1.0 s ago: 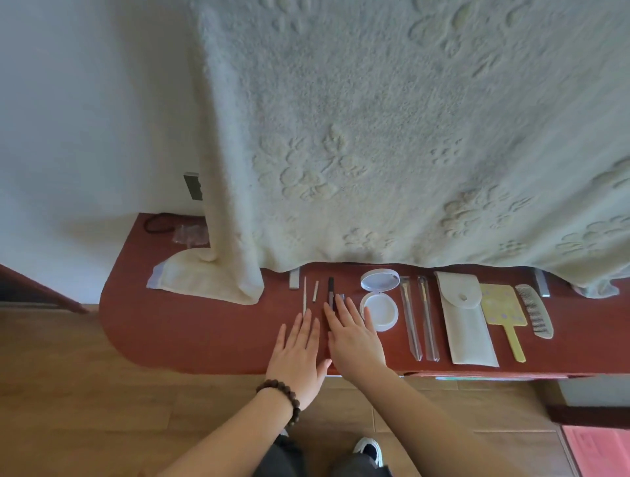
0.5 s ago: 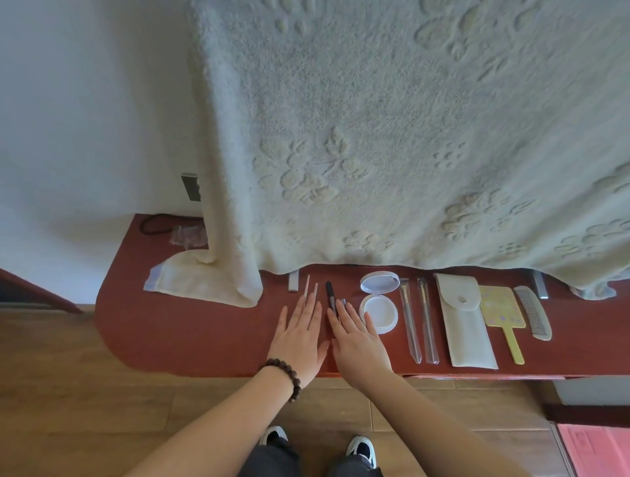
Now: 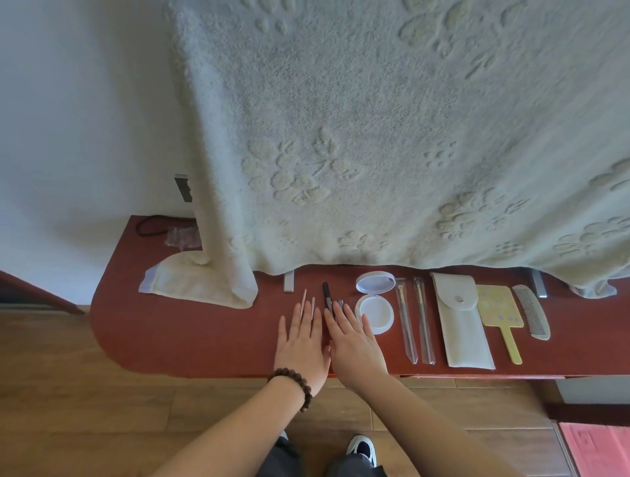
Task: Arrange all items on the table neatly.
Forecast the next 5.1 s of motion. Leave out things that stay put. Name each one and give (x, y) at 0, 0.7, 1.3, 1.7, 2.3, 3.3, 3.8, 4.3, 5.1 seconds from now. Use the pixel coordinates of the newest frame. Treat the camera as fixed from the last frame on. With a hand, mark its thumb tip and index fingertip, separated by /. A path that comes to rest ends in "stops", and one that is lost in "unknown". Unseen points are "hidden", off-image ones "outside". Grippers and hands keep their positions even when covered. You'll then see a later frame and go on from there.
long thin pink makeup pencil: (303, 300) (325, 313) stops
open white powder compact: (375, 306) (375, 306) (375, 306) (375, 306) (375, 306) (366, 302) (358, 299) stops
makeup brush in clear sleeve: (407, 321) (407, 321) (407, 321) (407, 321) (407, 321) (407, 321) (407, 321) (407, 321) (403, 291)
left hand: (327, 335)/(317, 301) (322, 356)/(301, 317) (339, 353)/(312, 313) (351, 360)/(343, 319) (353, 369)/(336, 329) (351, 342)/(332, 303) (357, 339)/(332, 302) (341, 358)/(312, 301) (351, 354)/(313, 304)
right hand: (329, 334)/(328, 300) (320, 335)/(312, 301) (347, 329)/(345, 296) (351, 320)/(345, 291) (342, 311)/(340, 287) (362, 320)/(380, 290) (356, 317)/(370, 286) (364, 333)/(380, 297) (382, 323)/(400, 290)

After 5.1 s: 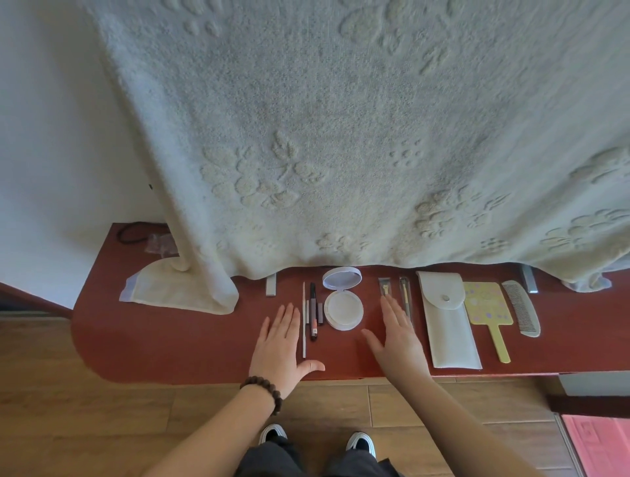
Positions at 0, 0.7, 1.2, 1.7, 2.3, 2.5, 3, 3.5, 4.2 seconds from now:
makeup brush in clear sleeve: (386, 292) (373, 316) stops
makeup brush in clear sleeve: (408, 307) (412, 299) (394, 304) (393, 317) (388, 320) stops
white snap pouch: (449, 321) (449, 321) (449, 321) (449, 321) (435, 318) (421, 319) stops
yellow hand mirror: (489, 314) (489, 314) (489, 314) (489, 314) (489, 314) (489, 314) (489, 314) (490, 314) (469, 314)
left hand: (330, 359)/(296, 308) (368, 366)/(360, 327) (394, 377)/(385, 330) (403, 380)/(399, 333) (404, 387)/(401, 341) (403, 384)/(398, 339) (404, 380)/(400, 335) (439, 371)/(435, 323) (452, 371)/(433, 322)
right hand: (364, 325)/(383, 291) (387, 324)/(391, 294) (388, 337)/(388, 304) (423, 320)/(423, 289) (421, 335)/(427, 303) (410, 338)/(417, 305) (408, 336)/(414, 304) (476, 344)/(488, 319) (461, 348)/(466, 320)

